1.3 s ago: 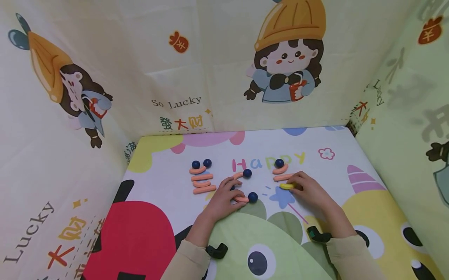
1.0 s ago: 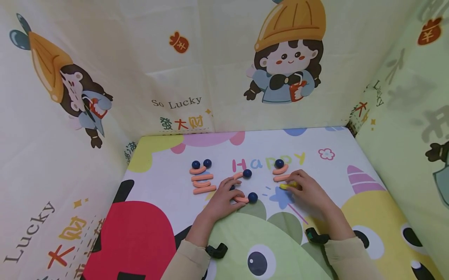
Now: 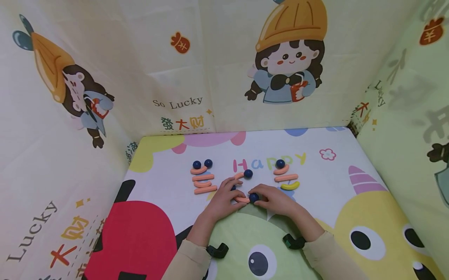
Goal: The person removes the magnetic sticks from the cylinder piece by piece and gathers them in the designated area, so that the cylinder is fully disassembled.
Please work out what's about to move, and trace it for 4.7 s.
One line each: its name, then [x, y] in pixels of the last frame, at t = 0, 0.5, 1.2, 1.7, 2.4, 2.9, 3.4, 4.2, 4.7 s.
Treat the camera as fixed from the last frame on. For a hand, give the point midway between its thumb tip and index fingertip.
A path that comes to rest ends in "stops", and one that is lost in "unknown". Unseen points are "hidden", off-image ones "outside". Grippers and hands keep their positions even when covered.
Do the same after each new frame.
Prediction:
dark blue magnetic ball: [254, 198] [255, 197] [271, 174] [288, 155] [288, 159] stops
dark blue magnetic ball: [281, 164] [281, 164] [281, 164] [281, 164] [281, 164] [277, 161] [272, 163] stops
right hand: [251, 201] [252, 199] [270, 175] [288, 154] [287, 156] [258, 168] [245, 174] [245, 173] [251, 168]

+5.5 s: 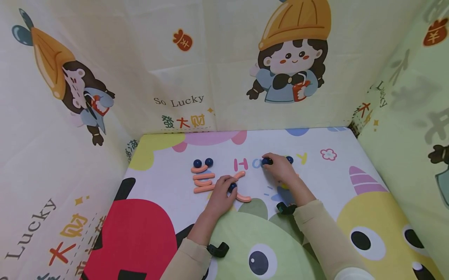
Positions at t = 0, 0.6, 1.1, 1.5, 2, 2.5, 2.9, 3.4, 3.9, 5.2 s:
pink curved magnetic stick: [243, 198] [243, 198] [243, 198] [242, 198] [242, 199] [248, 194] [261, 187] [266, 182] hidden hidden
right hand: [264, 162] [262, 165] [252, 187] [244, 200] [245, 204] [251, 200] [265, 192] [270, 185] [249, 175] [240, 173]

